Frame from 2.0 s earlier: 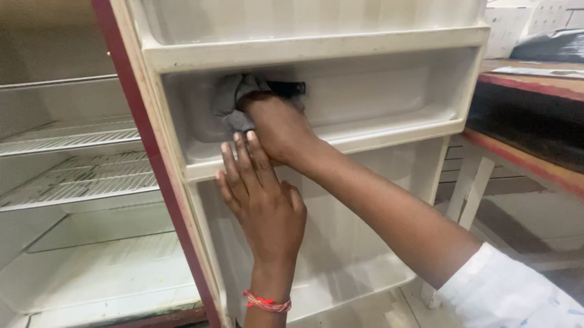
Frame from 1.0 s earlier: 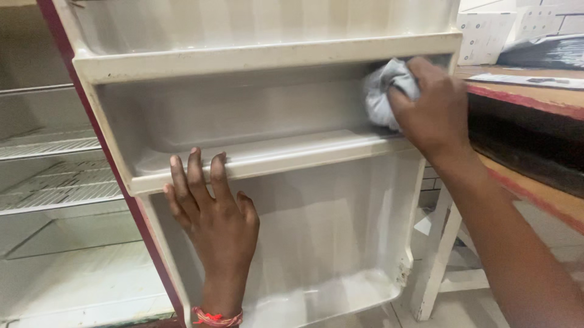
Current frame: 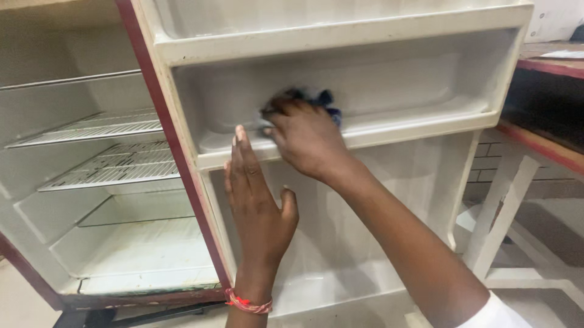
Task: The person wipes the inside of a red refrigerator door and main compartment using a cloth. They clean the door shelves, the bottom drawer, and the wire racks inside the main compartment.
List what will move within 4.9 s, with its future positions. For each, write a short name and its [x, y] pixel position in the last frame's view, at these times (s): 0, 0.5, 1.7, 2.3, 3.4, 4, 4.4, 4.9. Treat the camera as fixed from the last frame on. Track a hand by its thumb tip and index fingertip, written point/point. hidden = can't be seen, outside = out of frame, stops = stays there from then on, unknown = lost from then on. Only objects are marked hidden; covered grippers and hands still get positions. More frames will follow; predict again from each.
light blue and navy cloth: [303, 105] [454, 95] [304, 174] [395, 258] [369, 247] [375, 241] [368, 230] [322, 224]
left hand: [281, 190]/[240, 135] [228, 190]/[228, 143] [288, 184]/[262, 138] [352, 217]/[338, 201] [336, 252]/[337, 202] [329, 236]/[340, 188] [329, 244]/[355, 200] [320, 203]/[315, 198]
right hand: [269, 126]/[279, 121] [401, 100]/[400, 95] [347, 135]/[311, 140] [374, 192]/[390, 171] [387, 196]/[375, 186] [390, 209]/[377, 193] [408, 198]/[395, 182] [346, 223]/[340, 209]

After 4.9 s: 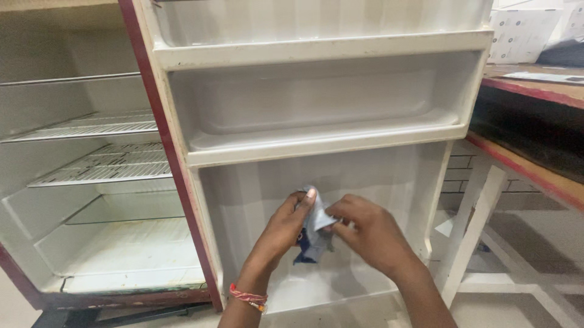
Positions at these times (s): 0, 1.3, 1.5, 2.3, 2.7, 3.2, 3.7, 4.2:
light blue and navy cloth: [313, 225] [296, 213] [389, 185] [342, 160] [222, 191] [254, 288] [286, 181] [304, 227]
left hand: [312, 204]/[308, 201] [246, 207]/[253, 193] [231, 204]/[240, 192] [212, 206]/[223, 203] [199, 207]/[202, 208] [210, 210]/[213, 208] [245, 220]/[249, 210] [271, 238]/[275, 223]
right hand: [336, 224]/[331, 211] [284, 228]/[275, 213] [374, 183]/[388, 171] [326, 172]/[352, 158] [213, 212]/[226, 189] [254, 325]/[255, 305] [287, 209]/[273, 195] [300, 249]/[290, 240]

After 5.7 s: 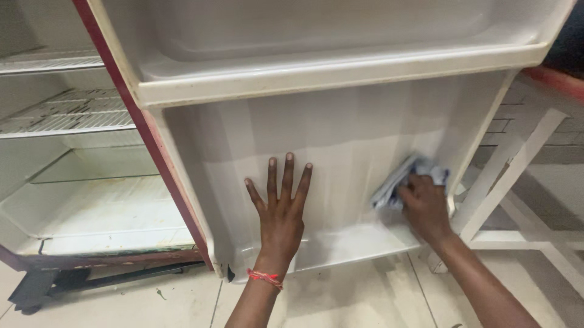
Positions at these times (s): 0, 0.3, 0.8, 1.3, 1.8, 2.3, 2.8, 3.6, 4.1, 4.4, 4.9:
light blue and navy cloth: [411, 179] [448, 102] [405, 221] [317, 247] [397, 230] [400, 224] [306, 249] [377, 248] [352, 244] [291, 245] [405, 231]
left hand: [278, 207]/[310, 164] [277, 204]/[311, 163] [282, 214]/[309, 176] [305, 252]/[305, 225] [302, 277]/[304, 257] [291, 291]/[303, 258] [250, 322]/[249, 289] [264, 302]/[286, 268] [262, 300]/[281, 263] [263, 298]/[272, 265] [260, 301]/[279, 264]
right hand: [405, 195]/[401, 190] [453, 122]/[450, 112] [392, 236]/[407, 223] [295, 289]/[296, 261] [399, 235]/[404, 221] [399, 242]/[406, 227] [292, 267]/[305, 247] [378, 270]/[370, 253] [353, 267]/[347, 251] [286, 276]/[281, 261] [401, 254]/[394, 239]

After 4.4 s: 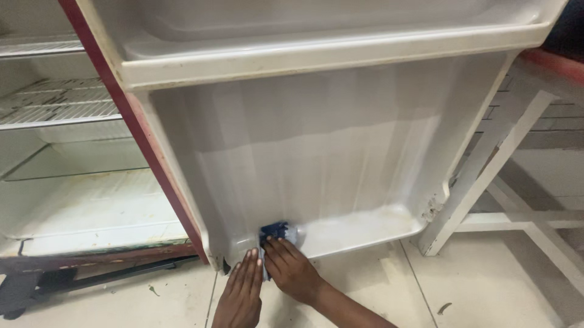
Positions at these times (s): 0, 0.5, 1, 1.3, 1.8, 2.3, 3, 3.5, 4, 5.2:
light blue and navy cloth: [277, 238] [388, 221] [327, 235] [232, 164] [194, 221] [282, 150] [258, 198] [300, 220] [356, 140] [386, 203]
left hand: [251, 292]/[258, 259] [247, 295]/[266, 257] [247, 297]/[253, 258] [223, 275]/[181, 236] [206, 286]/[187, 241] [231, 296]/[248, 266] [254, 303]/[267, 267] [285, 275]/[282, 264] [318, 254]/[319, 213] [315, 247]/[312, 218]
right hand: [273, 268]/[268, 254] [385, 243]/[378, 229] [320, 256]/[330, 233] [228, 177]/[235, 162] [179, 233]/[202, 209] [283, 168]/[284, 154] [277, 213]/[254, 204] [308, 234]/[287, 218] [338, 175]/[352, 132] [378, 221]/[400, 204]

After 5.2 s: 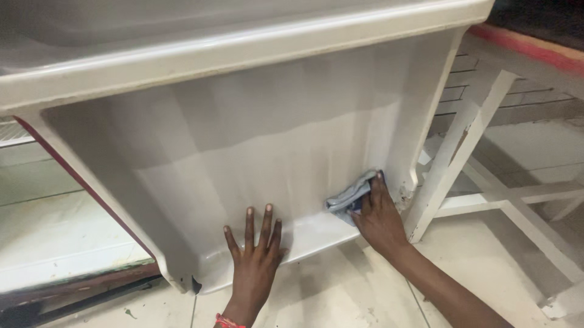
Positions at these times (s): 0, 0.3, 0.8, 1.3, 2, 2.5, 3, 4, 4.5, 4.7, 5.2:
light blue and navy cloth: [356, 194] [348, 204] [250, 245] [356, 203] [227, 211] [168, 141] outside [189, 199] [222, 245] [213, 193] [230, 263]
left hand: [284, 251]/[277, 220] [269, 259]/[258, 227] [245, 268]/[227, 234] [261, 288]/[254, 254] [229, 306]/[230, 284] [164, 252]/[178, 252] [204, 231]/[206, 235] [110, 188]/[94, 154] [127, 200]/[132, 189] [139, 216]/[141, 215] [118, 240]/[133, 233]
right hand: [350, 214]/[370, 194] [343, 214]/[359, 208] [239, 276]/[238, 250] [363, 211]/[356, 193] [249, 225]/[223, 222] unknown

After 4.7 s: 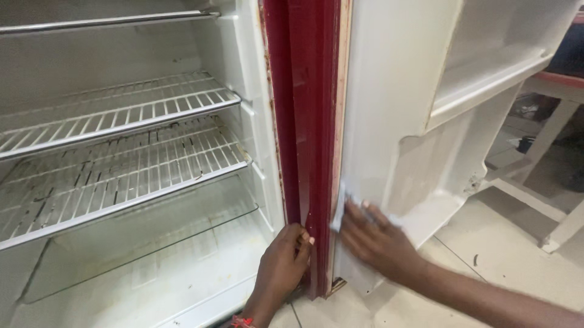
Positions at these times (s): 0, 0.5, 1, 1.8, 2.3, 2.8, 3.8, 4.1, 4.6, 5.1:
light blue and navy cloth: [349, 210] [358, 273] [284, 30] [257, 250] outside [236, 209] [187, 263] [243, 245] [214, 178] [216, 181]
left hand: [310, 238]/[304, 239] [279, 270]/[282, 263] [294, 260]/[296, 238] [159, 317]/[161, 310] [142, 304]/[134, 301] [135, 320]/[126, 306] outside [166, 322]/[152, 300] [110, 308]/[100, 280] [109, 302]/[88, 272]
right hand: [358, 236]/[343, 223] [380, 303]/[353, 282] [297, 118]/[285, 85] [273, 276]/[266, 256] outside/[129, 325] [228, 220]/[232, 210] [201, 296]/[191, 276] [239, 280]/[239, 260] [219, 216]/[216, 198] [199, 192]/[204, 193]

